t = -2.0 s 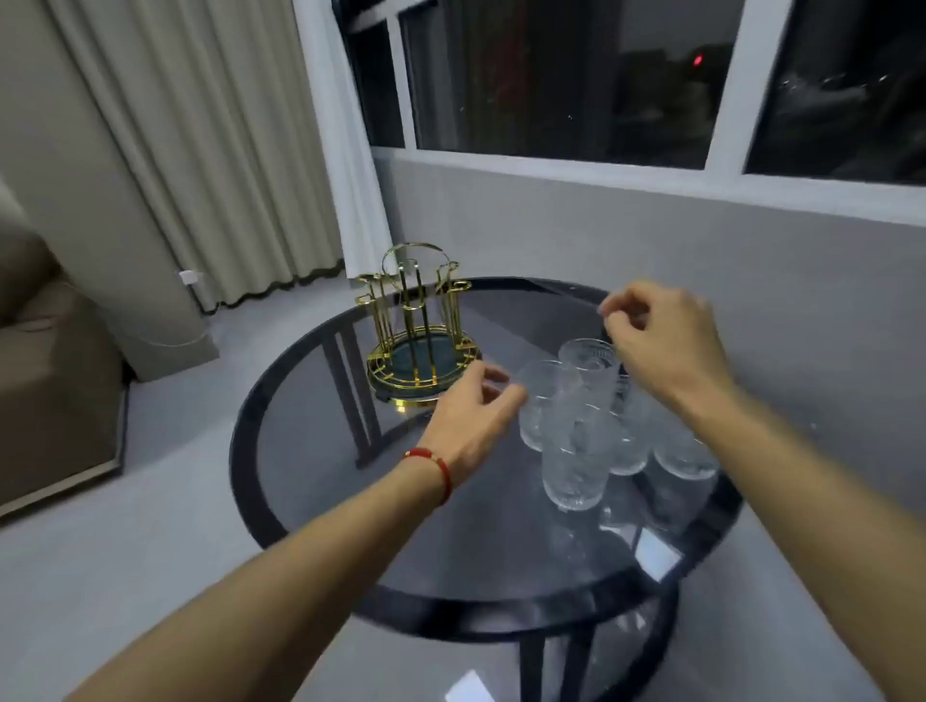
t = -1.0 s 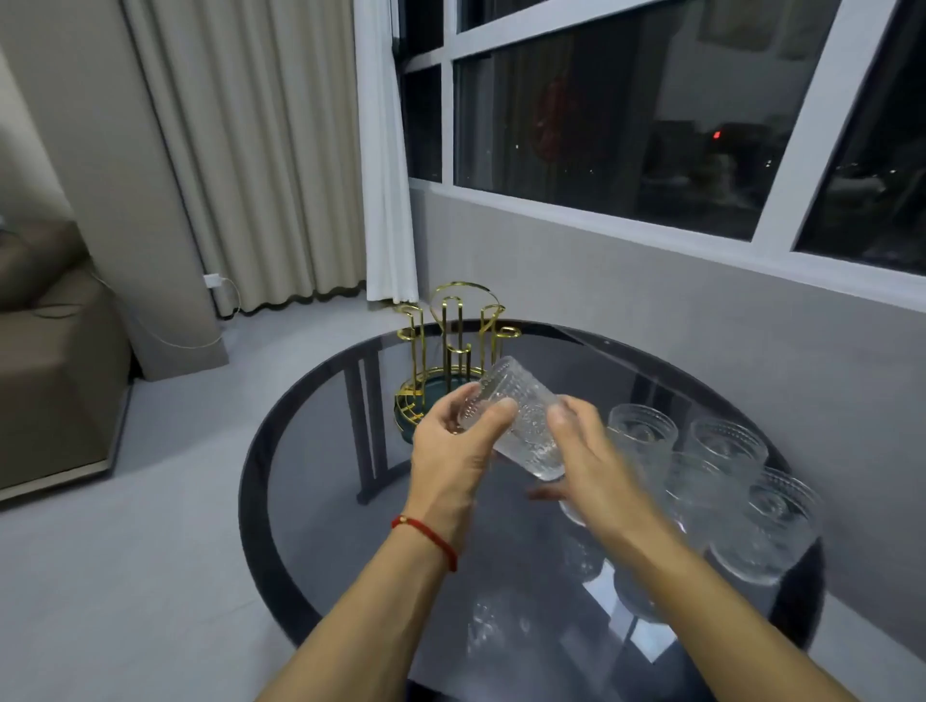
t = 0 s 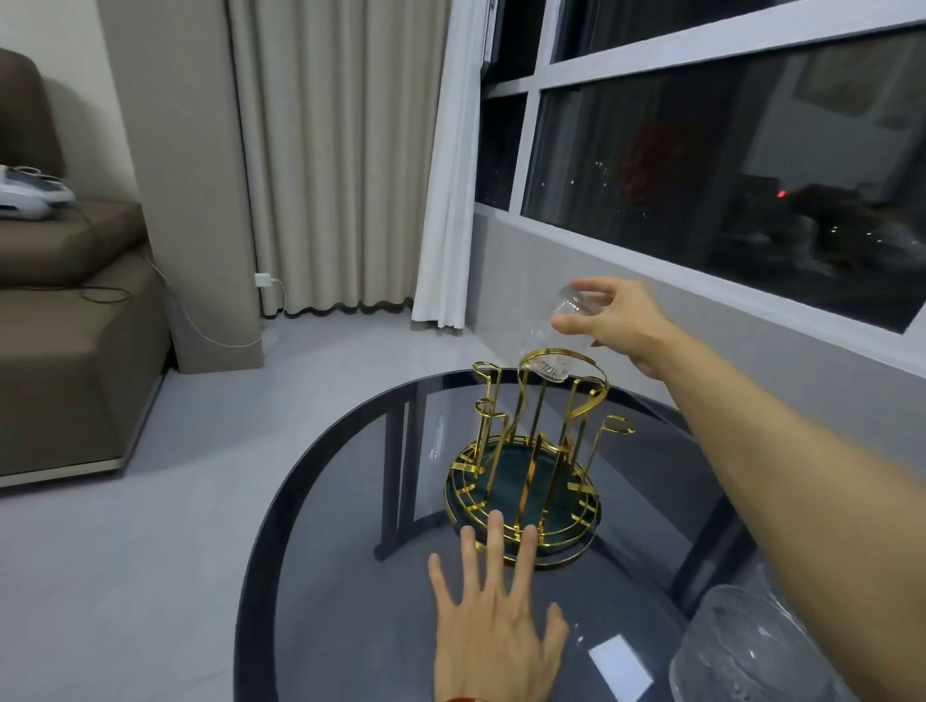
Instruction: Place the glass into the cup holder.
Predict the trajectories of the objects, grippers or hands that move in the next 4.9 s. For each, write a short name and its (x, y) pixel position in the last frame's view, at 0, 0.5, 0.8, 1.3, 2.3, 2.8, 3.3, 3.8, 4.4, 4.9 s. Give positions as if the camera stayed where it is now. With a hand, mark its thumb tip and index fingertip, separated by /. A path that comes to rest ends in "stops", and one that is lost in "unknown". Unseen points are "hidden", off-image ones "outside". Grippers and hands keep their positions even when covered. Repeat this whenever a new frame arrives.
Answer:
clear ribbed glass: (560, 337) (535, 392) stops
clear ribbed glass: (742, 653) (742, 653) (742, 653) (742, 653) (657, 576) (727, 508) (660, 368) (588, 402) (584, 417) (584, 417)
left hand: (566, 644)/(531, 564) (558, 662)/(519, 575) (564, 606)/(538, 516) (605, 636)/(564, 532) (693, 577)/(600, 519) (556, 552)/(549, 545) (548, 592)/(537, 531) (544, 599)/(535, 539) (545, 592)/(533, 531) (704, 680)/(694, 581)
right hand: (552, 323)/(568, 284) (533, 387)/(518, 353) (534, 347)/(521, 345) (821, 595)/(806, 569) (717, 599)/(677, 587) (768, 513)/(766, 486) (658, 349)/(703, 321) (597, 411)/(603, 362) (636, 416)/(629, 370) (818, 651)/(797, 611)

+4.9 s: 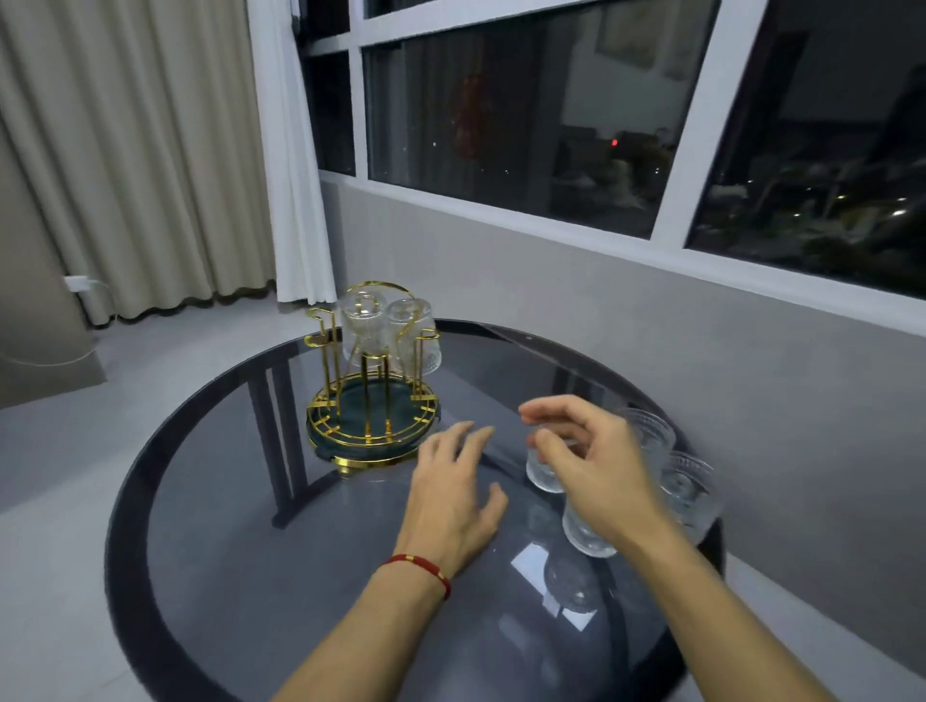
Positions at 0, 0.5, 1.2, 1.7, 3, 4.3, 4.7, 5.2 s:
clear ribbed glass: (590, 524) (590, 524) (527, 469) (436, 452) (312, 299) (323, 342) stops
left hand: (497, 487)/(488, 428) (648, 522)/(597, 432) (557, 478)/(504, 420) (444, 449)/(398, 420) (400, 487)/(384, 432) (401, 487)/(386, 434) (525, 511)/(515, 445) (606, 518)/(602, 470)
right hand: (542, 436)/(522, 412) (722, 463)/(705, 441) (615, 466)/(602, 456) (467, 443)/(431, 454) (286, 276)/(307, 240) (400, 359)/(390, 357) (622, 468)/(621, 431) (653, 507)/(691, 493)

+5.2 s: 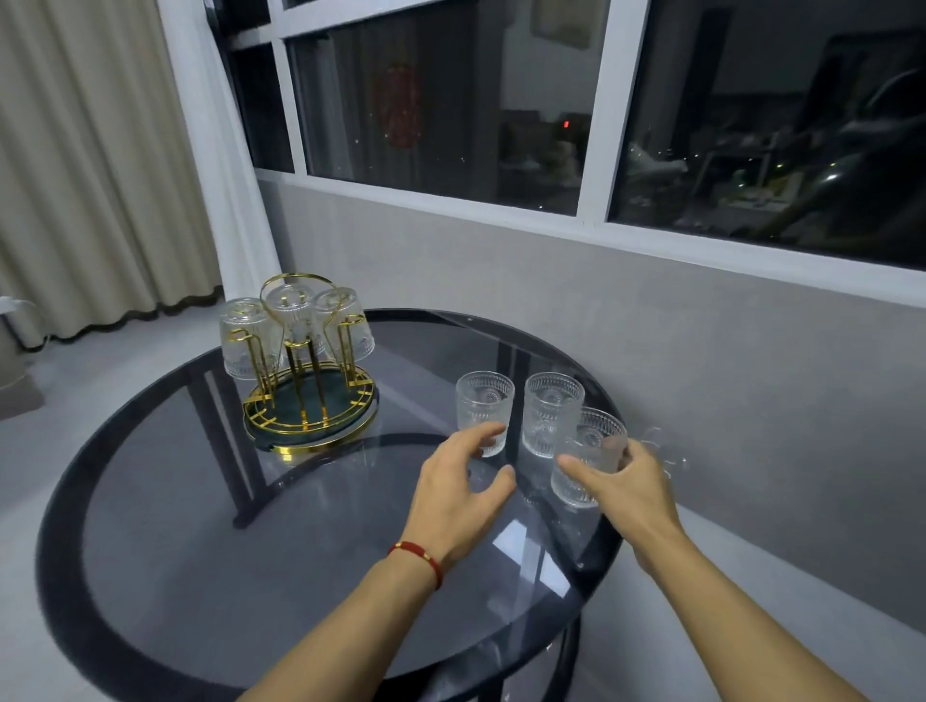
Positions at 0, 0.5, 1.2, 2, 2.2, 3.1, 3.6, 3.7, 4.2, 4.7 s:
clear ribbed glass: (587, 457) (477, 447) (400, 328) (350, 342) (352, 348) stops
clear ribbed glass: (483, 410) (483, 410) (483, 410) (483, 410) (483, 410) (483, 410) (486, 412) (480, 419) (367, 427) (287, 325)
left hand: (508, 467)/(505, 426) (488, 454)/(453, 391) (329, 452)/(317, 419) (329, 454)/(316, 415) (329, 454)/(316, 415) (407, 468)/(392, 413) (511, 418)/(463, 380) (506, 422)/(457, 385) (369, 406)/(339, 405) (329, 461)/(310, 418)
right hand: (557, 455)/(597, 441) (447, 497)/(465, 417) (387, 310)/(441, 297) (322, 336)/(354, 285) (325, 349)/(351, 293) (461, 409)/(450, 392) (520, 423)/(512, 426) (513, 434)/(505, 444) (399, 408)/(386, 422) (283, 314)/(327, 267)

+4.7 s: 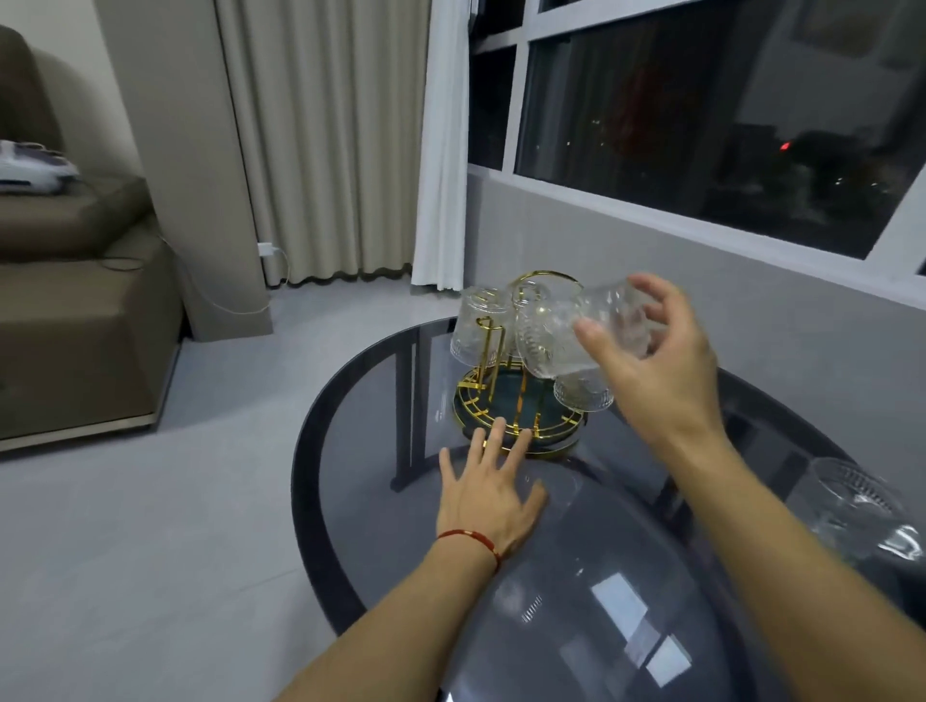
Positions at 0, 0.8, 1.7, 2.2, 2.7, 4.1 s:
clear ribbed glass: (582, 330) (486, 349) stops
clear ribbed glass: (843, 508) (843, 508) (843, 508) (840, 513) (690, 486) (531, 378)
left hand: (542, 477)/(527, 424) (535, 478)/(522, 425) (618, 512)/(609, 460) (691, 538)/(679, 486) (690, 474)/(610, 417) (531, 491)/(515, 443)
right hand: (581, 318)/(629, 274) (474, 333)/(503, 295) (814, 519)/(844, 503) (789, 519)/(877, 519) (663, 519)/(689, 446) (516, 347)/(534, 331)

